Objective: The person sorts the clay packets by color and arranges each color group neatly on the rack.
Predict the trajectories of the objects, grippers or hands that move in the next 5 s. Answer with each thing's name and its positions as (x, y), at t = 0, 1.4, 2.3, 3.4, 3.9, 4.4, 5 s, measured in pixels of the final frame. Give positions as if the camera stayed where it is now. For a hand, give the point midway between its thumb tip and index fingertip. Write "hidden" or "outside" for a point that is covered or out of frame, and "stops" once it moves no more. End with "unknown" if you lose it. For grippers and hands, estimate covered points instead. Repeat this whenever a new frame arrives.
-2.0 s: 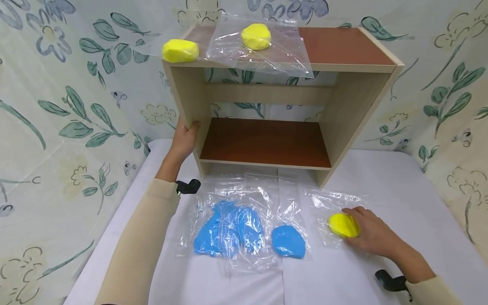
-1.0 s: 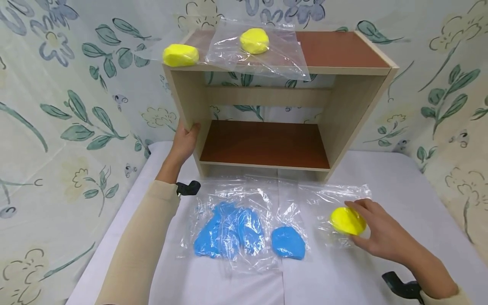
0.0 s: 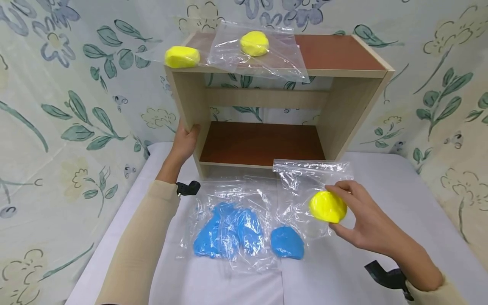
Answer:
bagged yellow clay: (328, 206) (427, 164) (411, 80) (352, 47) (321, 48) (313, 51) (314, 52)
right hand: (334, 209) (439, 159) (423, 76) (361, 43) (329, 44) (319, 53) (335, 32)

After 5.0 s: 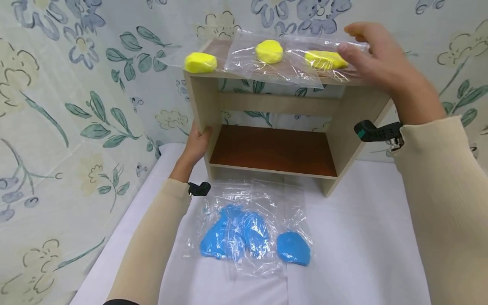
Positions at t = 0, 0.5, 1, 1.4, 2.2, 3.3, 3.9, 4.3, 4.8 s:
bagged round blue clay: (294, 248) (294, 248) (293, 248) (292, 248) (297, 242) (299, 245) (300, 244) (307, 248) (342, 247)
right hand: (350, 41) (337, 180) (292, 246) (289, 249) (294, 243) (289, 219) (300, 245) (308, 248) (347, 243)

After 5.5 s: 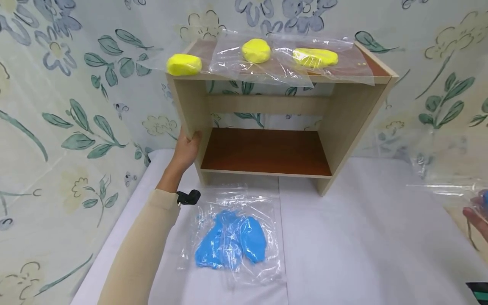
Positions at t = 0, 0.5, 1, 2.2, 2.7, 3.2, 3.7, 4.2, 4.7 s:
bagged round blue clay: hidden hidden (450, 14) (359, 65) (362, 66) (366, 64) stops
bagged oval blue clay: (252, 239) (252, 239) (252, 239) (252, 239) (252, 239) (252, 239) (253, 240) (255, 233) (262, 231)

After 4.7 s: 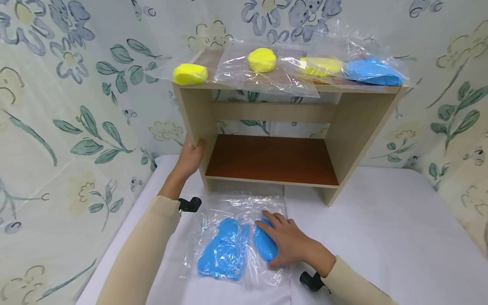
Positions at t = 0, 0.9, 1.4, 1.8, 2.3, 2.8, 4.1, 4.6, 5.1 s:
bagged oval blue clay: (266, 240) (260, 242) (266, 232) (297, 236) (296, 236) (297, 236) (290, 232) (291, 227) (297, 223)
right hand: (264, 245) (259, 247) (266, 237) (297, 238) (299, 231) (299, 237) (290, 234) (291, 229) (299, 225)

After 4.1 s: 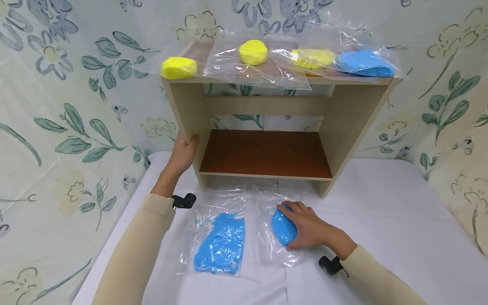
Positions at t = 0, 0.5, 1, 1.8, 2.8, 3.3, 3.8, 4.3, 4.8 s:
bagged oval blue clay: (284, 226) (285, 221) (292, 217) (291, 238) (293, 238) (297, 240) (298, 227) (286, 173) (278, 165)
right hand: (284, 228) (285, 223) (293, 218) (292, 237) (314, 227) (306, 231) (306, 218) (297, 167) (290, 161)

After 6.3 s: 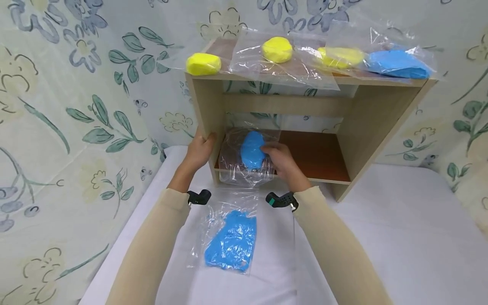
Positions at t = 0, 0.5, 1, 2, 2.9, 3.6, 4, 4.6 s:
bagged oval blue clay: (253, 150) (243, 151) (244, 150) stops
bagged large flat blue clay: (233, 242) (233, 242) (233, 242) (233, 242) (232, 242) (245, 239) (254, 236) (261, 237)
right hand: (267, 147) (255, 147) unknown

